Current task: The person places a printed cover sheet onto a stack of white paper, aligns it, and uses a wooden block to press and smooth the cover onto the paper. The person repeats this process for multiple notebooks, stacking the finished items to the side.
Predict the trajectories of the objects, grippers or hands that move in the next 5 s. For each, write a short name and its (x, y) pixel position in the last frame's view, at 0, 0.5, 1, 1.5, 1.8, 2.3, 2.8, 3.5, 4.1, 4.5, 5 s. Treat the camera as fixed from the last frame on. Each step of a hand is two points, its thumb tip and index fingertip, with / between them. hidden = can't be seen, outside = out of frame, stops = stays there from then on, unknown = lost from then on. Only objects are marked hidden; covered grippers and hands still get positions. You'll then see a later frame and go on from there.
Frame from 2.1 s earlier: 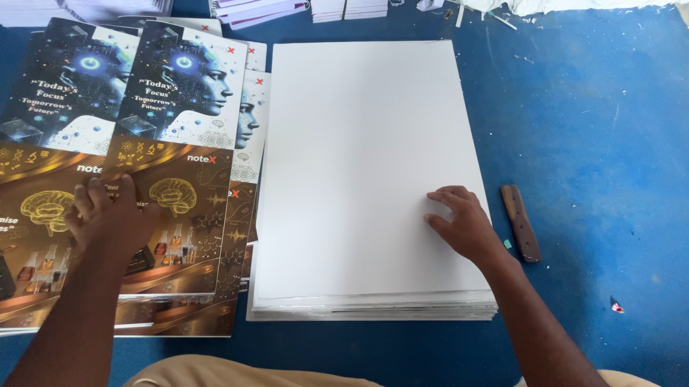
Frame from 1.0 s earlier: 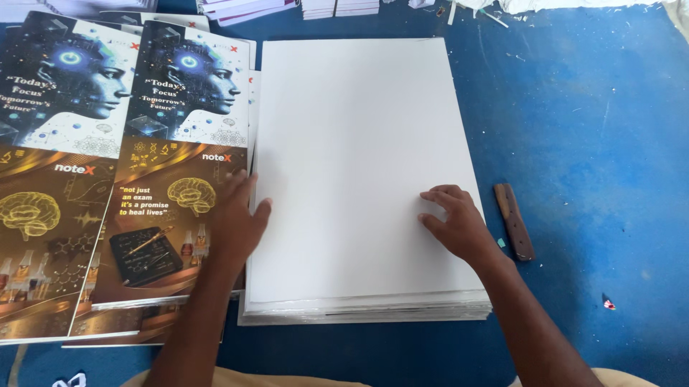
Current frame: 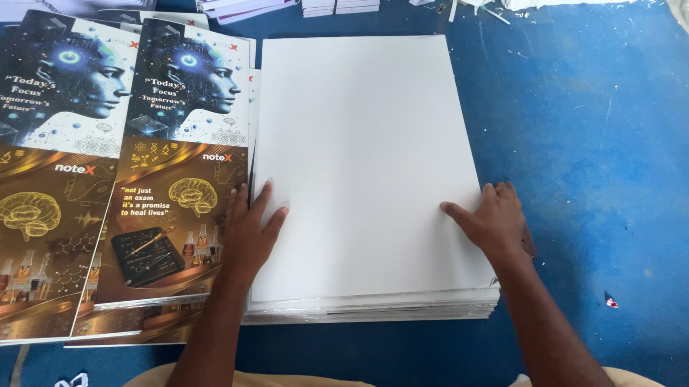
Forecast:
left hand: (286, 211)/(268, 183) (286, 212)/(269, 184) (285, 212)/(267, 184) (281, 209)/(260, 183) (262, 195)/(247, 184) (286, 212)/(275, 196) (424, 296)/(424, 323) (361, 288)/(369, 289) (357, 294)/(356, 292) (343, 294)/(344, 283) (328, 291)/(326, 278)
right hand: (443, 208)/(490, 189) (448, 203)/(483, 195) (466, 195)/(481, 191) (472, 194)/(480, 182) (472, 194)/(480, 181) (474, 191)/(476, 180) (475, 190)/(481, 179) (472, 193)/(477, 178) (472, 196)/(478, 186) stops

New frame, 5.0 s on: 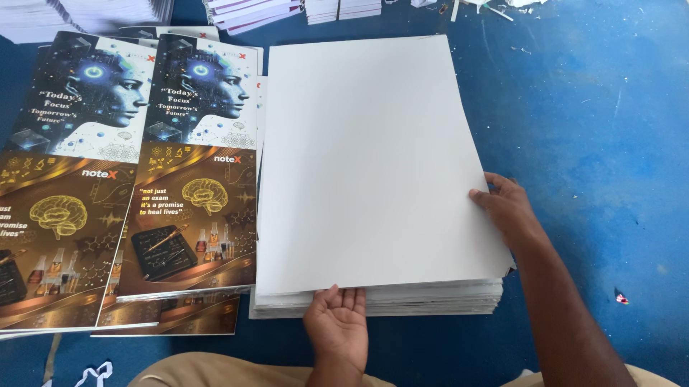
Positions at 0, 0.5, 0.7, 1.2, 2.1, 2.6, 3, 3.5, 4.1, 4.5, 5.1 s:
white sheet bundle with printed cover: (374, 163) (374, 162) (375, 163) (385, 164) (390, 163) (397, 160) (406, 159) (416, 162) (420, 158) (419, 158) (414, 157)
left hand: (332, 286)/(331, 274) (258, 270)/(262, 261) (261, 264)/(260, 254) (285, 258)/(272, 250) (284, 185)/(276, 186) (292, 187)/(282, 181) (300, 188)/(287, 171) (311, 192)/(299, 176) (321, 189)/(310, 174) (329, 189)/(319, 173) (336, 187)/(325, 172)
right hand: (471, 192)/(479, 181) (472, 191)/(482, 179) (475, 191)/(483, 176) (487, 185)/(494, 168) (491, 185)/(500, 166) (501, 181)/(515, 170) (524, 174)/(522, 167) (533, 165)/(525, 157) (525, 150)/(515, 143) (509, 152)/(511, 140) (493, 151)/(495, 139)

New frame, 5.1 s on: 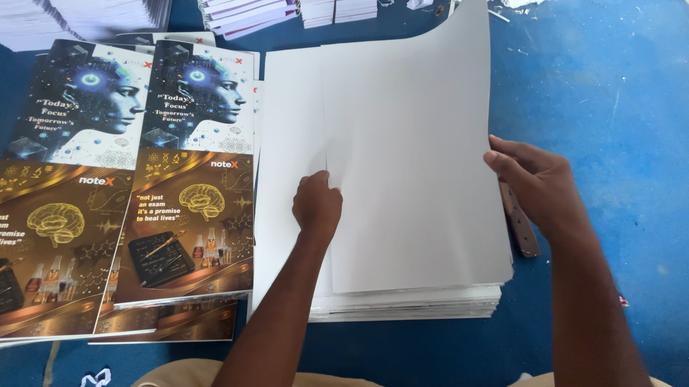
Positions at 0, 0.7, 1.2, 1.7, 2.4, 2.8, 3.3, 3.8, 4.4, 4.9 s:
white sheet bundle with printed cover: (412, 161) (408, 163) (412, 164) (412, 163) (407, 157) (401, 151) (393, 150) (388, 148) (387, 150) (386, 154)
left hand: (335, 191)/(323, 176) (337, 187)/(345, 169) (357, 177)/(348, 175) (361, 154)/(355, 174) (358, 149)/(357, 169) (362, 155)/(355, 166) (355, 162)/(352, 167) (349, 163)/(347, 164) (346, 171)/(340, 164) (343, 177)/(322, 170)
right hand: (491, 155)/(494, 143) (444, 171)/(457, 149) (420, 183)/(438, 152) (403, 194)/(418, 162) (372, 205)/(385, 171) (358, 206)/(370, 170) (353, 212)/(364, 182) (414, 133)/(431, 105) (403, 144)/(421, 111) (395, 151)/(416, 116)

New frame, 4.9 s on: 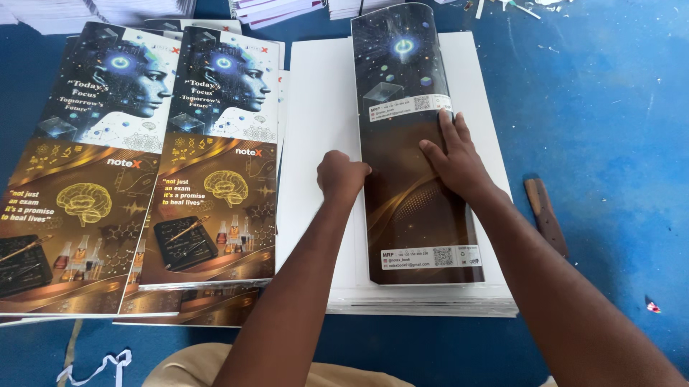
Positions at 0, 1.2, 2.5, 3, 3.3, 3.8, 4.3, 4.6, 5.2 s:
left hand: (368, 169)/(346, 162) (364, 171)/(348, 162) (364, 172)/(349, 163) (362, 171)/(349, 162) (357, 168)/(352, 152) (373, 168)/(374, 163) (381, 189)/(386, 150) (388, 203)/(398, 149) (390, 211)/(395, 150)
right hand: (423, 144)/(445, 110) (416, 150)/(437, 113) (418, 149)/(439, 115) (416, 150)/(437, 118) (416, 151)/(438, 119) (416, 153)/(436, 121) stops

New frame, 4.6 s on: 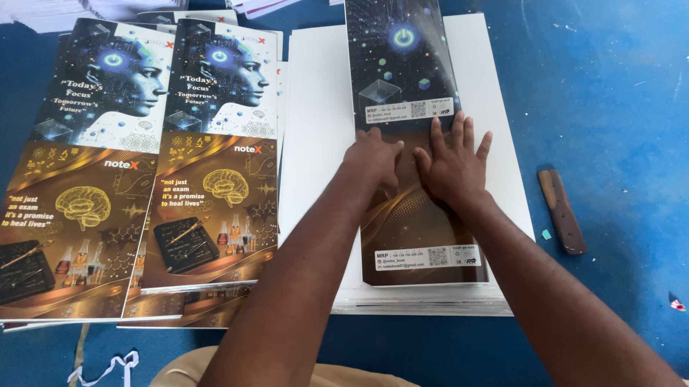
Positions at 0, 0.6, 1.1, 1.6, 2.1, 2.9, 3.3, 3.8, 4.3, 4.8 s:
brown wooden block: (561, 212) (561, 212) (561, 212) (561, 212) (561, 212) (559, 212) (541, 181) (460, 194) (462, 191) (464, 161)
right hand: (418, 150)/(438, 119) (418, 149)/(439, 118) (416, 150)/(436, 120) (418, 153)/(442, 118) (466, 141)/(471, 120) (552, 203)/(566, 195) (530, 177)/(534, 169) (462, 197)/(441, 178) (468, 192)/(451, 173) (473, 166)/(457, 141)

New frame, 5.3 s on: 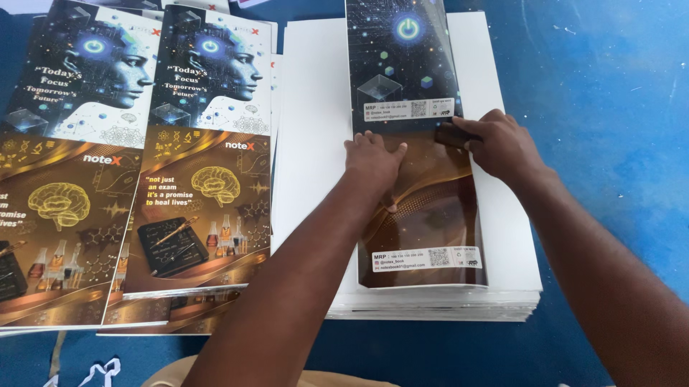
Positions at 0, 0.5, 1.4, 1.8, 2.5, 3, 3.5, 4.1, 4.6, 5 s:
white sheet bundle with printed cover: (410, 140) (411, 138) (412, 135) (411, 133) (408, 130) stops
brown wooden block: (463, 138) (455, 111) (453, 61) (452, 43) (448, 18) (444, 3) outside outside outside outside
right hand: (469, 143)/(456, 120) (472, 124)/(454, 102) (468, 86)/(460, 62) (467, 74)/(459, 49) (460, 60)/(459, 33) (458, 42)/(458, 23) (458, 31)/(458, 9) (455, 26)/(455, 6) (454, 19)/outside (453, 17)/(450, 2)

